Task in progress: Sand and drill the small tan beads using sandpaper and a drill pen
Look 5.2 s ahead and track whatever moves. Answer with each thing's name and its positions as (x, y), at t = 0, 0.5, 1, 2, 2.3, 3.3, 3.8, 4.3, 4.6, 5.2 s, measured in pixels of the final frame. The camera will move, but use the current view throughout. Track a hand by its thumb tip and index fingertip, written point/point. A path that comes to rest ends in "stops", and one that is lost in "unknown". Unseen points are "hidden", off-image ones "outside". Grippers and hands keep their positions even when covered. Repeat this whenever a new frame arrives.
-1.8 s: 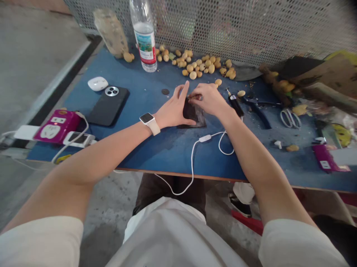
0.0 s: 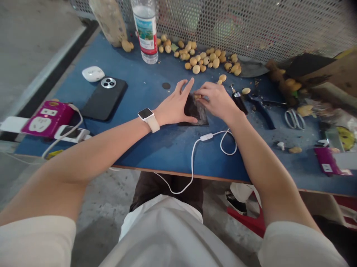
small tan bead: (198, 96) (200, 103) (202, 107) (197, 111) (196, 97) (197, 109) (197, 101) stops
right hand: (195, 100)/(188, 99) (195, 105)/(190, 107) (196, 109)/(193, 109) (190, 111)/(193, 110) (187, 102)/(189, 99) (188, 109)/(193, 107) (193, 94)/(192, 97) (195, 99)/(194, 101) (198, 104)/(194, 100) (197, 105)/(197, 102)

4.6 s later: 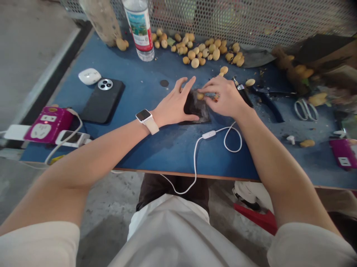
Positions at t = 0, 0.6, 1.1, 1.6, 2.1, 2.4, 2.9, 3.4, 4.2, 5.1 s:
small tan bead: (200, 96) (199, 97) (197, 102) (195, 103) (195, 102) (195, 92) (206, 125) (186, 96) (182, 89) (189, 97)
sandpaper piece with tan backing: (196, 108) (195, 108) (195, 108) (194, 109) (195, 111) (193, 111) (191, 100) (157, 81) (165, 70) (165, 70)
black corded drill pen: (244, 94) (244, 94) (244, 94) (244, 94) (244, 94) (244, 94) (239, 89) (243, 87) (231, 106) (238, 93)
left hand: (196, 122)/(196, 79) (196, 122)/(196, 79) (196, 121)/(195, 79) (195, 121)/(195, 80) (194, 119)/(196, 84) (195, 101)/(197, 86) (206, 130)/(204, 128) (184, 99)/(184, 98) (180, 94)/(183, 90) (185, 104)/(189, 100)
right hand: (199, 100)/(193, 95) (197, 101)/(197, 97) (198, 106)/(195, 105) (196, 105)/(190, 107) (194, 105)/(192, 99) (191, 91)/(195, 86) (230, 83)/(230, 80) (233, 83)/(240, 81) (213, 123)/(217, 118) (213, 102)/(220, 105)

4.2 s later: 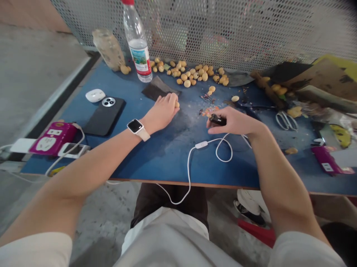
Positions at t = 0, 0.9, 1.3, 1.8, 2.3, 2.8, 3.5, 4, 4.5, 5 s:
small tan bead: (177, 105) (184, 112) stops
black corded drill pen: (219, 119) (221, 109) (220, 106) (212, 113) (205, 115) stops
thin metal drill bit: hidden (213, 97) (213, 93) (200, 108) (193, 113) stops
left hand: (175, 109)/(178, 106) (180, 117)/(184, 114) stops
right hand: (204, 134)/(209, 130) (201, 116)/(210, 118) (207, 106)/(214, 112) (199, 115)/(208, 116) (197, 115)/(200, 117) stops

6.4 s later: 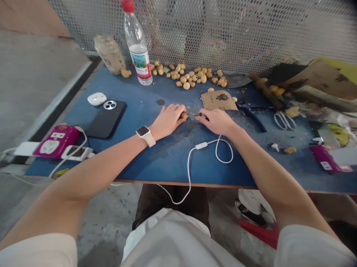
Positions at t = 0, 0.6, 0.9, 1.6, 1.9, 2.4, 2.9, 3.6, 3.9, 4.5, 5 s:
sandpaper piece with tan backing: (219, 100) (219, 100) (219, 100) (219, 100) (212, 100) (241, 81) (242, 86) (242, 93) stops
black corded drill pen: (204, 116) (204, 117) (205, 117) (205, 116) (217, 107) (256, 91) (238, 99) (212, 111) (204, 114) stops
thin metal drill bit: (190, 114) (191, 115) (191, 116) (192, 113) (217, 103) (258, 86) (235, 93) (203, 105) (192, 112) stops
right hand: (196, 117)/(199, 119) (196, 118)/(197, 120) (196, 119)/(198, 121) (196, 117)/(200, 120) (208, 114)/(210, 106) (244, 95)/(244, 96) unknown

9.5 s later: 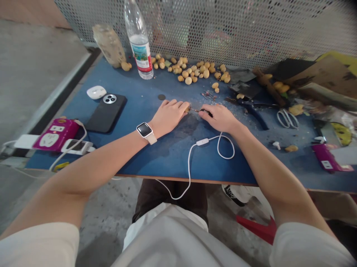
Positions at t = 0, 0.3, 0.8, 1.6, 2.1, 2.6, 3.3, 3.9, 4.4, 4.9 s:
small tan bead: (187, 110) (187, 110) (187, 110) (188, 110) (184, 110) (178, 101) (174, 96) hidden hidden hidden
black corded drill pen: (206, 112) (206, 112) (209, 114) (209, 130) (209, 112) (206, 109) (207, 109) (212, 106) (222, 101) (214, 95)
thin metal drill bit: (193, 111) (193, 110) (195, 108) (191, 128) (196, 102) (193, 95) (187, 95) (163, 90) (173, 93) (172, 97)
left hand: (184, 111)/(187, 109) (183, 111)/(186, 109) (183, 111)/(186, 108) (183, 111)/(187, 108) (180, 113)/(184, 111) (185, 106)/(186, 100) (181, 95)/(185, 91) (157, 91)/(159, 87) (173, 106)/(175, 106) (191, 121)/(189, 123)
right hand: (197, 113)/(199, 117) (197, 113)/(199, 117) (196, 119)/(203, 119) (197, 145)/(208, 140) (195, 121)/(201, 117) (194, 114)/(192, 104) (195, 113)/(196, 108) (201, 110)/(201, 103) (213, 103)/(216, 98) (206, 97)/(209, 98)

